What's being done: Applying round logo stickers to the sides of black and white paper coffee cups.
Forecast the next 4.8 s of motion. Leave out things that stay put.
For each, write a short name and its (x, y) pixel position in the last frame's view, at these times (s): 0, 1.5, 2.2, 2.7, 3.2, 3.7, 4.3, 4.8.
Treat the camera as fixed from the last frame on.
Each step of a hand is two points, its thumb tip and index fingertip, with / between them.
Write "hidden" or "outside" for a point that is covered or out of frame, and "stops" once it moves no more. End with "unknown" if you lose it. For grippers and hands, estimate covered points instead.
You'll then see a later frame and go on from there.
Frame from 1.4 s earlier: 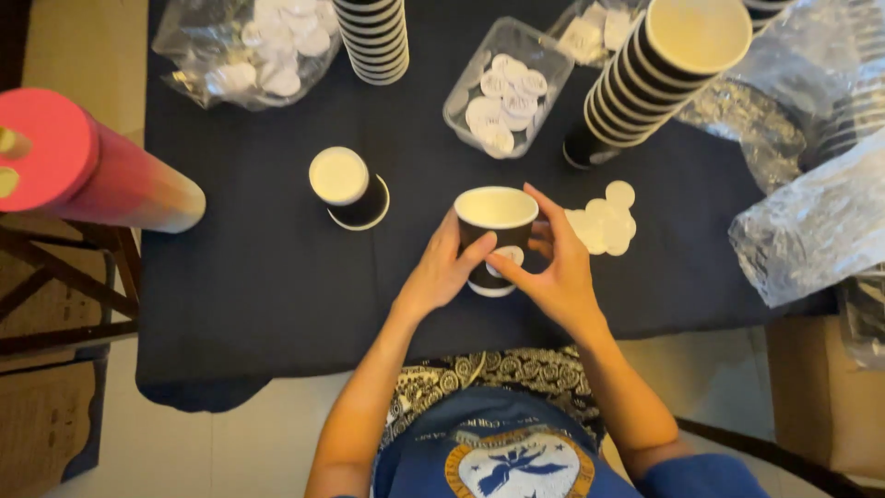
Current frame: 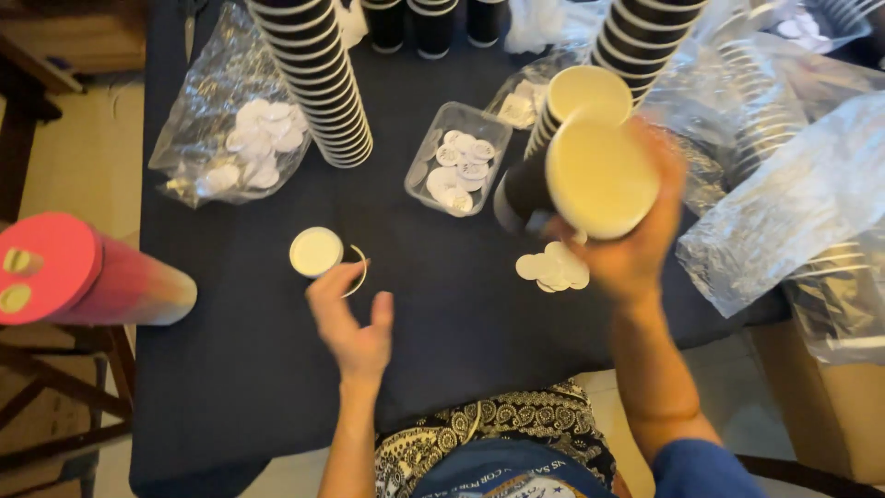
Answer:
black paper cup: (595, 180) (595, 93) stops
black paper cup: (326, 259) (444, 291) (416, 283) (417, 273) (402, 229) stops
round logo sticker: hidden hidden hidden (459, 178) (468, 205) (478, 293) (478, 286) (489, 317)
left hand: (389, 293)/(362, 268) (472, 345)/(425, 264) (401, 267)/(435, 259) (445, 292)/(424, 252) (434, 257)/(384, 213) (487, 316)/(482, 296) (469, 312)/(473, 295) (482, 321)/(483, 308)
right hand: (534, 226)/(638, 135) (434, 315)/(426, 243) (456, 196)/(456, 177) (450, 181)/(457, 168) (450, 198)/(457, 187) (484, 288)/(485, 281) (479, 312)/(477, 303) (477, 337)/(481, 305)

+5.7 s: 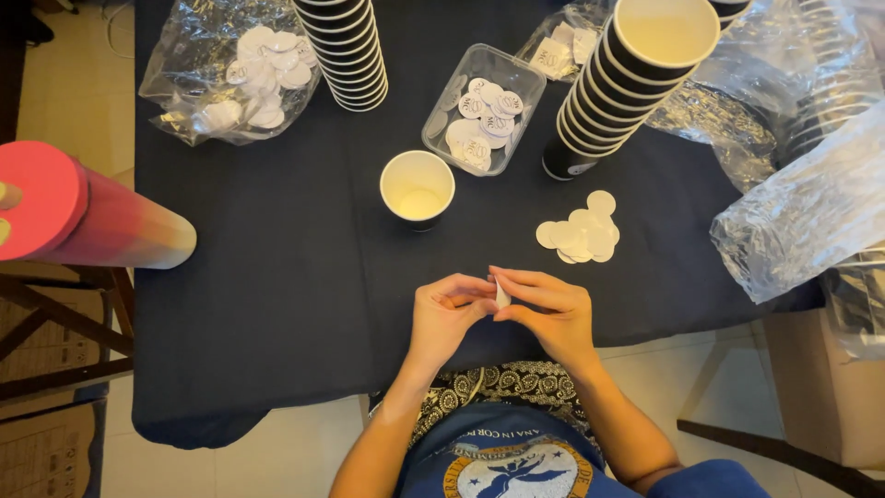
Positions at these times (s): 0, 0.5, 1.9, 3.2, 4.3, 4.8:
black paper cup: (418, 190) (418, 190) (418, 190) (452, 230) (457, 265) (454, 266)
round logo sticker: (501, 295) (500, 294) (456, 273) (506, 278) (517, 228) (507, 227)
left hand: (499, 301)/(493, 283) (496, 292)/(494, 282) (454, 273)/(448, 255) (474, 253)/(450, 209) (432, 261)/(464, 235) (427, 254)/(464, 251)
right hand: (487, 318)/(495, 281) (484, 316)/(493, 278) (490, 275)/(482, 275) (522, 280)/(527, 272) (532, 244)/(528, 241) (519, 245)/(514, 229)

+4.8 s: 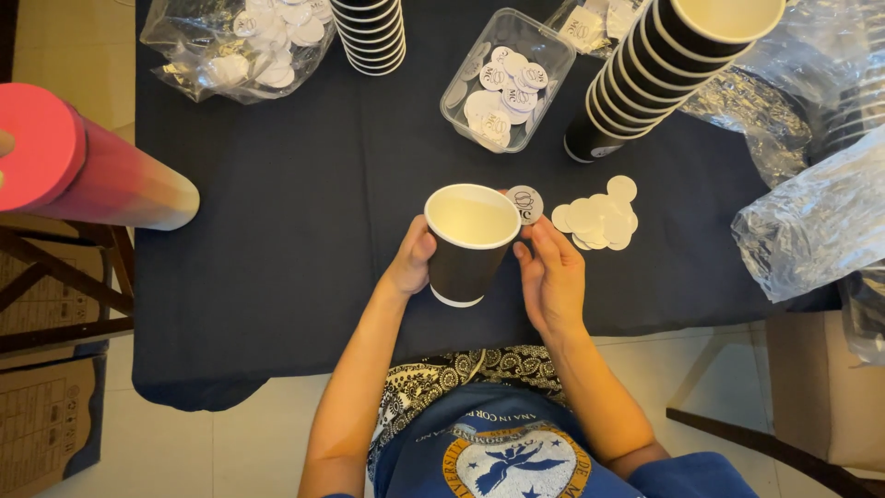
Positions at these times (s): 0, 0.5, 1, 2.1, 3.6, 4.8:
black paper cup: (469, 242) (464, 245) (473, 254) (497, 260) (492, 240) (496, 239)
round logo sticker: (523, 205) (517, 211) (527, 218) (493, 333) (500, 253) (502, 260)
left hand: (442, 227)/(478, 227) (437, 231)/(471, 228) (457, 242)/(479, 235) (498, 294)/(497, 217) (489, 233)/(482, 197) (496, 245)/(486, 195)
right hand: (534, 225)/(530, 208) (558, 218)/(562, 200) (543, 224)/(551, 222) (508, 333)/(513, 323) (515, 258)/(521, 255) (490, 284)/(525, 185)

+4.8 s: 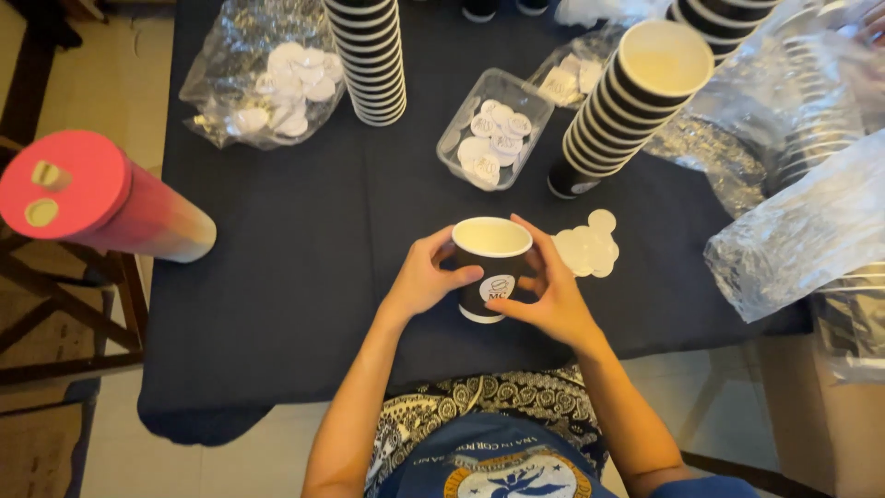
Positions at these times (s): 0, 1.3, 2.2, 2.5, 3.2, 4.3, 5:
black paper cup: (489, 267) (677, 62) stops
black paper cup: hidden hidden (616, 192) (582, 296) (648, 297) (418, 157) (342, 127)
tall stack of upside-down black cups: (369, 59) (369, 59) (366, 103) (382, 129) (366, 31) (363, 63) (363, 63)
short stack of upside-down black cups: hidden hidden (496, 148) (505, 232) (548, 270) (421, 193) (355, 169)
left hand: (490, 273)/(480, 230) (436, 207)/(431, 174) (454, 131)/(429, 89) (476, 186)/(466, 144) (414, 46)/outside (447, 241)/(404, 154) (394, 188)/(313, 129)
right hand: (485, 309)/(515, 219) (488, 196)/(499, 166) (447, 192)/(547, 70) (452, 238)/(535, 137) (494, 290)/(536, 218) (409, 237)/(434, 167) (481, 177)/(484, 150)

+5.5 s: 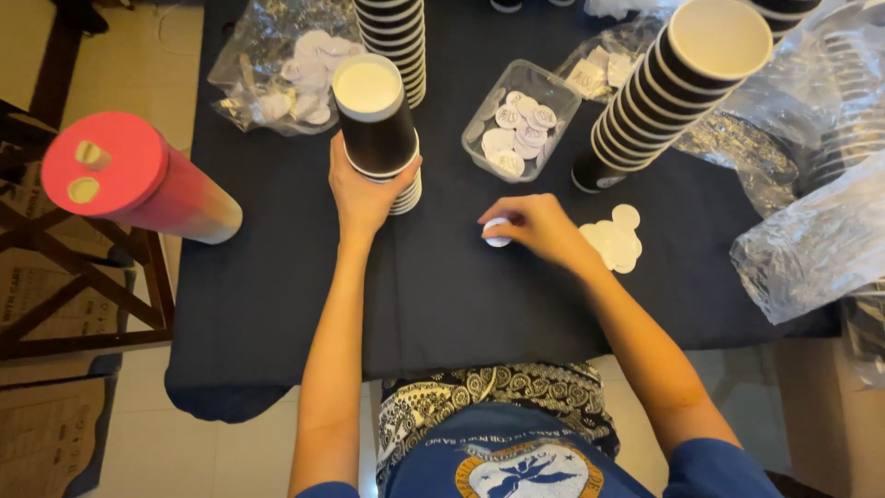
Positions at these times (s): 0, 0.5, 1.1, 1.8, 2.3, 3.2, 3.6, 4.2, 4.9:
black paper cup: (373, 113) (399, 138) (374, 117) (498, 217) (468, 187) (489, 197) stops
short stack of upside-down black cups: (383, 155) (398, 178) (394, 174) (374, 145) stops
round logo sticker: (498, 231) (492, 246) (492, 246) (493, 242) (494, 240) (507, 282) (510, 284) (512, 294) (519, 317)
left hand: (418, 162)/(353, 119) (429, 184)/(373, 138) (420, 173)/(371, 117) (486, 283)/(414, 171) (492, 219)/(444, 167) (530, 323)/(527, 288) (500, 300)/(509, 284) (506, 308)/(503, 293) (518, 327)/(510, 310)
right hand: (481, 236)/(482, 221) (360, 139)/(398, 85) (345, 126)/(359, 66) (534, 153)/(493, 168) (490, 253)/(493, 229) (511, 293)/(511, 265) (518, 298)/(518, 268) (511, 304)/(519, 285) (504, 334)/(514, 307)

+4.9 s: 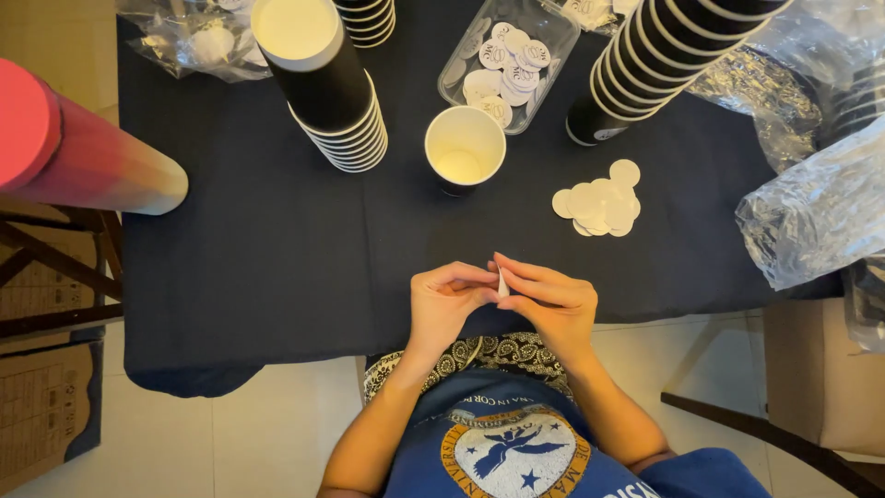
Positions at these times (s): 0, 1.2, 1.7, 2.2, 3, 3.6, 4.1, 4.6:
black paper cup: (465, 149) (465, 149) (465, 149) (465, 149) (464, 157) (449, 183) (468, 209) (478, 234)
round logo sticker: (502, 282) (504, 262) (498, 240) (513, 251) (530, 242) (537, 296) (494, 280) (513, 309)
round white sticker backing: hidden (523, 253) (601, 207) (591, 205) stops
left hand: (502, 292)/(493, 274) (489, 269)/(491, 261) (487, 256)/(484, 256) (516, 264)/(511, 239) (488, 200)/(437, 132) (485, 220)/(420, 151) (485, 273)/(423, 168) (480, 263)/(471, 217)
right hand: (485, 302)/(496, 273) (531, 249)/(528, 251) (599, 220)/(608, 223) (519, 266)/(524, 254) (539, 258)/(549, 247) (554, 293)/(558, 289) (505, 274)/(509, 271) (522, 302)/(526, 298)

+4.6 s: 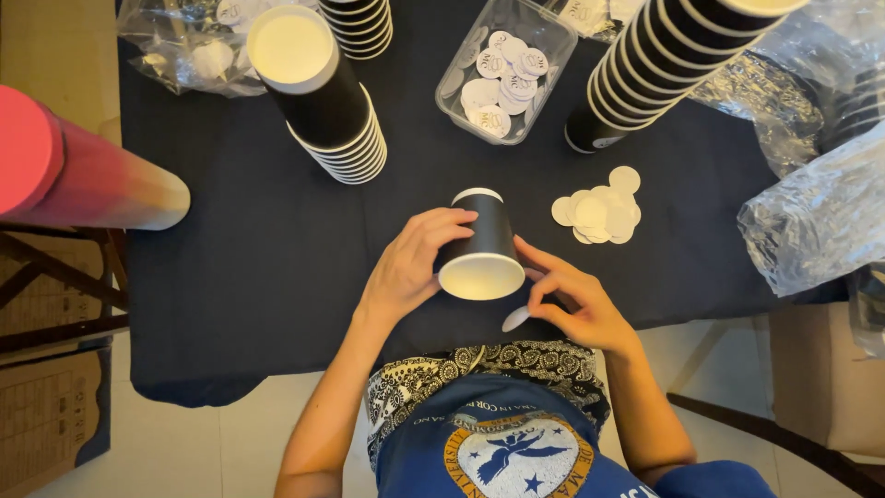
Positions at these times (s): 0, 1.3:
black paper cup: (478, 246) (473, 223)
round logo sticker: (516, 318) (481, 240)
left hand: (481, 272)/(472, 227) (476, 205)/(473, 190)
right hand: (525, 311)/(528, 307) (499, 239)/(499, 229)

